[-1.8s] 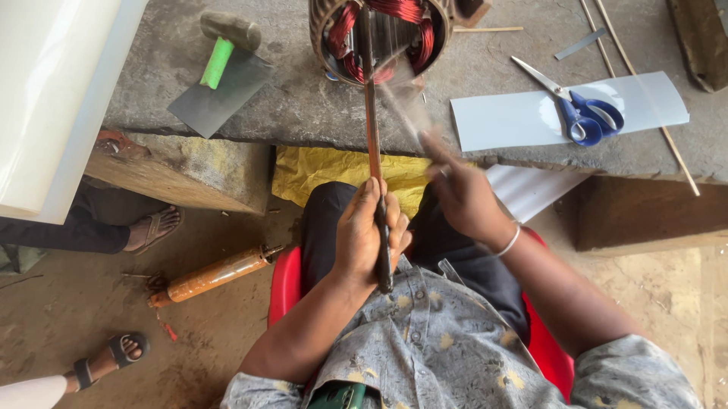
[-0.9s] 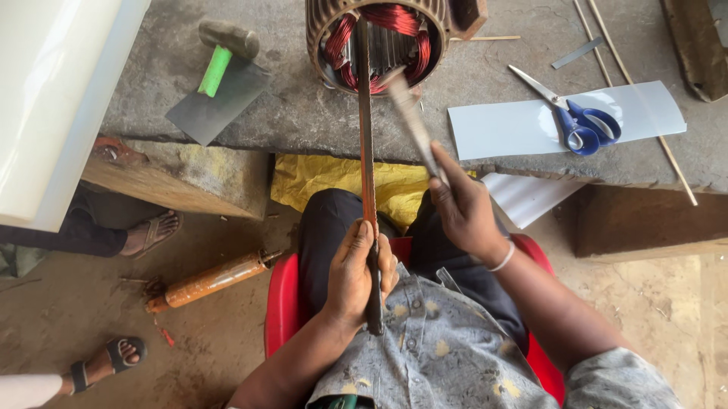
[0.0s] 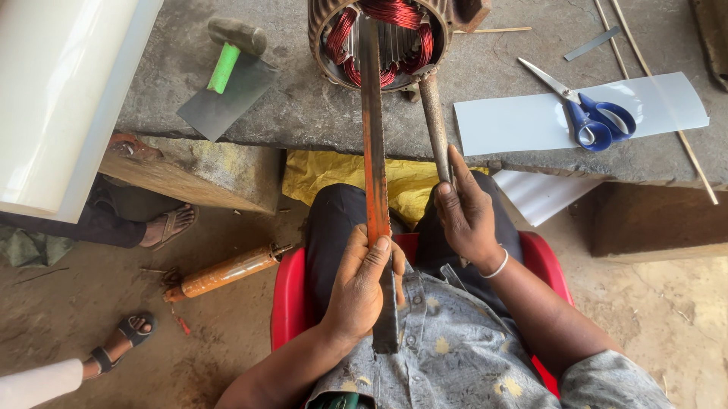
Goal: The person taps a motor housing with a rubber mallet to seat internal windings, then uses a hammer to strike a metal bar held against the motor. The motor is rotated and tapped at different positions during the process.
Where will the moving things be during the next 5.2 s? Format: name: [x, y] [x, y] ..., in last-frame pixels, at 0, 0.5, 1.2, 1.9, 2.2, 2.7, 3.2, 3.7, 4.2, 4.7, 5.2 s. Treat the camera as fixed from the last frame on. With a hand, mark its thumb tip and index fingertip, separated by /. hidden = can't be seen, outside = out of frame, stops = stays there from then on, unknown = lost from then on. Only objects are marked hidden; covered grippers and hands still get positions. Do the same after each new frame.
long flat orange and black metal bar: [377, 185] [376, 187] [364, 188] [370, 191] [374, 194] [364, 200] [375, 202] [356, 210] [359, 200] [355, 210] [352, 181]
small hammer with metal handle: [442, 168] [448, 161] [448, 149] [451, 150] [448, 156] [464, 146] [452, 149] [445, 149] [413, 162] [422, 159] [422, 151]
left hand: [381, 237]/[391, 244] [382, 241]/[391, 249] [358, 247]/[373, 252] [366, 254]/[383, 259] [372, 266]/[384, 273] [361, 264]/[377, 271] [366, 274]/[380, 284] [351, 275]/[368, 284] [350, 262]/[368, 273] [347, 278]/[364, 286] [341, 243]/[358, 251]
right hand: [442, 189]/[455, 149] [445, 183]/[457, 143] [439, 169]/[448, 131] [449, 172]/[462, 131] [447, 177]/[460, 136] [446, 169]/[463, 131] [446, 170]/[464, 130] [444, 174]/[459, 133] [411, 182]/[420, 142] [420, 181]/[433, 141] [413, 179]/[432, 141]

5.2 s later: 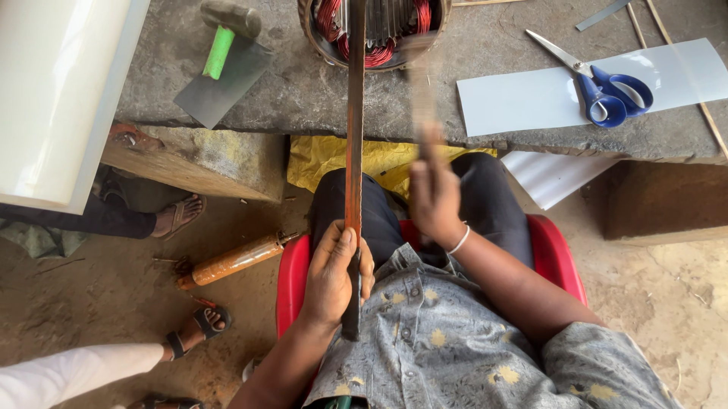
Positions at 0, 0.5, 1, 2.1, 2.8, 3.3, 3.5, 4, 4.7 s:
long flat orange and black metal bar: [354, 167] [360, 170] [355, 155] [354, 143] [361, 151] [361, 159] [371, 170] [358, 165] [354, 161]
small hammer with metal handle: [427, 134] [451, 126] [456, 131] [397, 152] [426, 137] [424, 137] [443, 133] [436, 136] [442, 134]
left hand: [345, 230]/[362, 237] [354, 231]/[369, 241] [346, 214]/[362, 221] [347, 196]/[364, 203] [355, 189]/[371, 199] [357, 204]/[374, 214] [365, 217]/[379, 225] [353, 214]/[370, 222] [350, 211]/[367, 219]
right hand: [417, 163]/[436, 123] [441, 158]/[469, 114] [434, 159]/[463, 117] [399, 174]/[403, 132] [423, 161]/[437, 116] [423, 161]/[436, 117] [439, 159]/[455, 115] [434, 160]/[450, 116] [440, 160]/[457, 116]

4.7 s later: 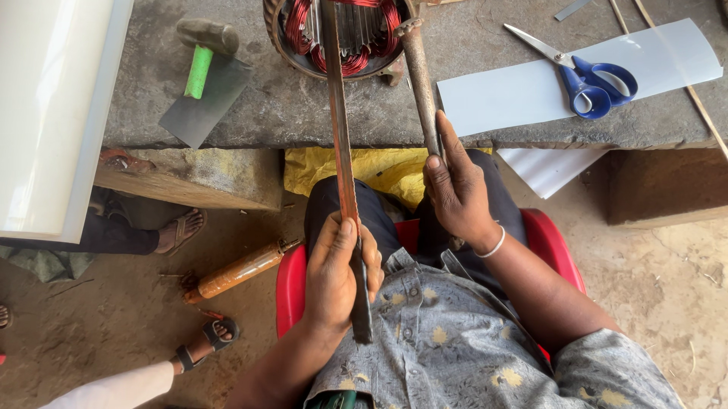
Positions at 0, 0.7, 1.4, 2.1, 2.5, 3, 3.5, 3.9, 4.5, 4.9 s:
long flat orange and black metal bar: [344, 168] [341, 147] [374, 148] [418, 149] [416, 148] [412, 140] [411, 136] [416, 141] [414, 127] [416, 122]
small hammer with metal handle: [431, 134] [439, 113] [459, 118] [508, 99] [544, 48] [535, 41] [532, 33] [549, 24] [492, 103] [499, 102]
left hand: [343, 219]/[361, 226] [340, 193]/[356, 200] [372, 182]/[390, 200] [427, 198]/[442, 207] [416, 192]/[436, 208] [413, 180]/[433, 194] [410, 167]/[428, 182] [415, 182]/[435, 199] [417, 172]/[434, 190] [420, 162]/[440, 178]
right hand: [430, 160]/[445, 115] [424, 145]/[446, 98] [461, 148]/[473, 95] [505, 129]/[516, 77] [529, 88]/[535, 27] [522, 81]/[528, 12] [516, 78]/[512, 6] [525, 75]/[517, 16] [501, 113]/[486, 58] [509, 99]/[491, 58]

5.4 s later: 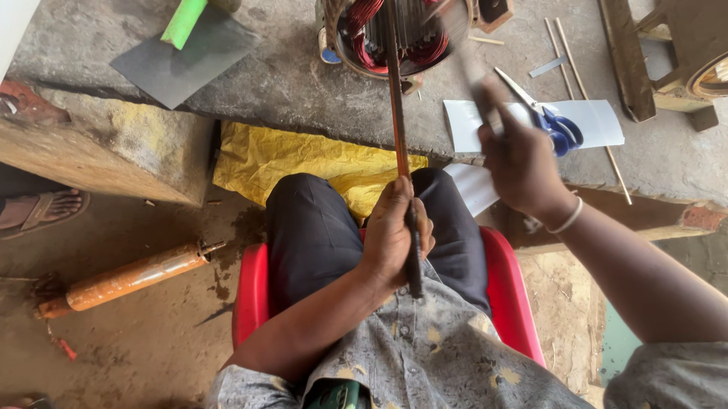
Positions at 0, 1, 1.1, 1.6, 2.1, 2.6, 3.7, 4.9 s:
long flat orange and black metal bar: [399, 139] [398, 135] [414, 149] [424, 156] [424, 155] [416, 142] [420, 152] [414, 119]
small hammer with metal handle: [487, 108] [503, 106] [528, 102] [521, 113] [555, 86] [564, 64] [490, 128] [502, 94]
left hand: [397, 180]/[413, 197] [395, 162]/[414, 192] [408, 186]/[429, 209] [428, 200]/[438, 211] [427, 200]/[443, 212] [413, 175]/[428, 198] [422, 200]/[437, 215] [406, 145]/[425, 163]
right hand: [476, 133]/[482, 81] [499, 129]/[502, 77] [524, 128]/[535, 72] [517, 137]/[528, 80] [545, 104]/[561, 45] [538, 92]/[555, 32] [494, 138]/[494, 103] [494, 113]/[476, 75]

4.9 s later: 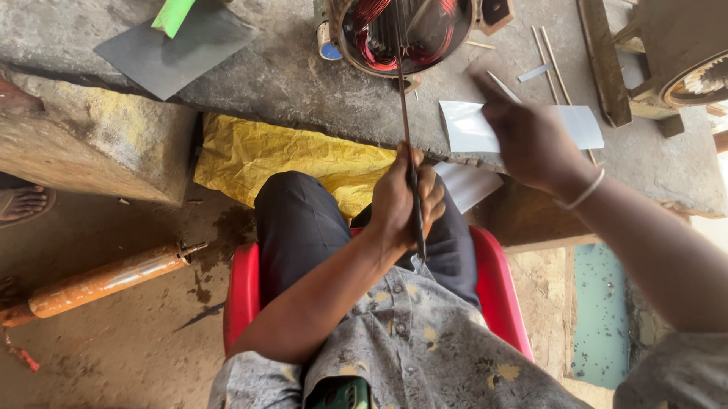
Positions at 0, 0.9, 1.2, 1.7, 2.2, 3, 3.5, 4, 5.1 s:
long flat orange and black metal bar: [406, 119] [406, 114] [406, 111] [432, 150] [419, 148] [417, 153] [417, 153] [418, 157] [427, 165]
small hammer with metal handle: [491, 97] [475, 114] [480, 88] [550, 65] [549, 48] [532, 28] [494, 60] [498, 48] [490, 83]
left hand: [397, 145]/[417, 163] [400, 143]/[416, 161] [400, 133]/[416, 152] [443, 177]/[458, 185] [406, 171]/[449, 185] [401, 171]/[444, 187] [404, 173]/[439, 189] [408, 181]/[437, 201] [423, 207]/[451, 224]
right hand: [483, 115]/[467, 78] [480, 123]/[465, 80] [471, 104]/[468, 53] [540, 86]/[552, 23] [534, 72]/outside [510, 55]/[495, 10] [497, 79]/[466, 45] [499, 74]/[465, 36] [488, 91]/[458, 47]

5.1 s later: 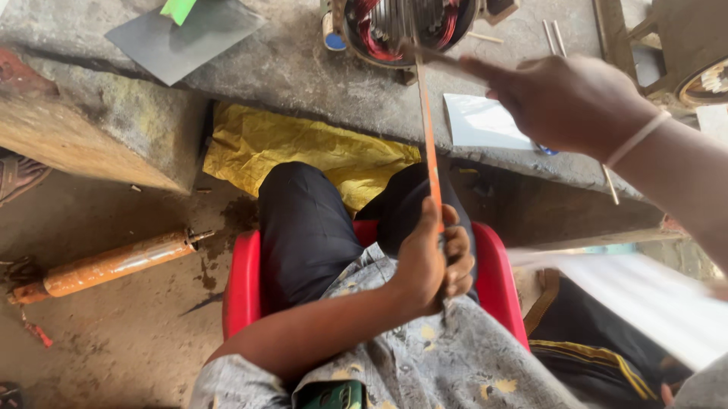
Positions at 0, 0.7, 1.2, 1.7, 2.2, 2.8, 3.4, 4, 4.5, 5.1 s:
long flat orange and black metal bar: [431, 159] [425, 163] [422, 155] [425, 157] [426, 156] [426, 135] [429, 143] [420, 146] stops
small hammer with metal handle: [497, 77] [515, 40] [504, 61] [506, 47] [509, 30] [505, 10] [537, 9] [526, 16] [525, 19] [497, 42]
left hand: [426, 201]/[454, 219] [414, 202]/[447, 221] [416, 189]/[438, 213] [411, 189]/[442, 209] [410, 189]/[442, 210] [412, 158]/[439, 181] [414, 166]/[443, 193] [407, 169]/[437, 195] stops
right hand: [494, 85]/[465, 40] [513, 73]/[495, 15] [497, 81]/[470, 43] [549, 36]/[545, 37] [508, 62]/[487, 11] [526, 34]/[486, 8] [546, 28]/outside [520, 40]/[494, 2] [516, 46]/outside [509, 65]/[475, 37]

